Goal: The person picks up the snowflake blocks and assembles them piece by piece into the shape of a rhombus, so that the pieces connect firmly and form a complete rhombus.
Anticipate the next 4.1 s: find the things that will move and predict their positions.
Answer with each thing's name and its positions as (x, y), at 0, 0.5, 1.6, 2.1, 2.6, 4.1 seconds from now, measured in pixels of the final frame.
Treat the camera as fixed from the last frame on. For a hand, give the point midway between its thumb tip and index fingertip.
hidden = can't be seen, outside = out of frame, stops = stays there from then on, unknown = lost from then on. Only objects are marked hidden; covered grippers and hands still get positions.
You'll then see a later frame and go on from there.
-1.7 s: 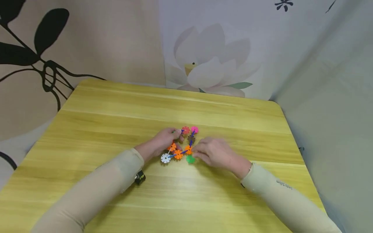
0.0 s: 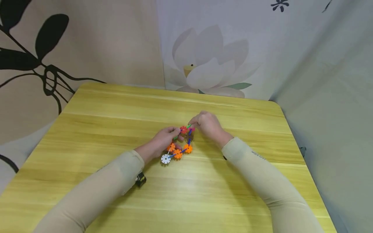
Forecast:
multicolored snowflake block assembly: (180, 145) (179, 144) (182, 161) (184, 158) (186, 154) (186, 155)
green snowflake block: (189, 126) (188, 127) (195, 142) (195, 139) stops
left hand: (178, 132) (178, 132) (184, 146) (185, 143) stops
right hand: (186, 126) (185, 126) (186, 128) (194, 137) (196, 134) (196, 134)

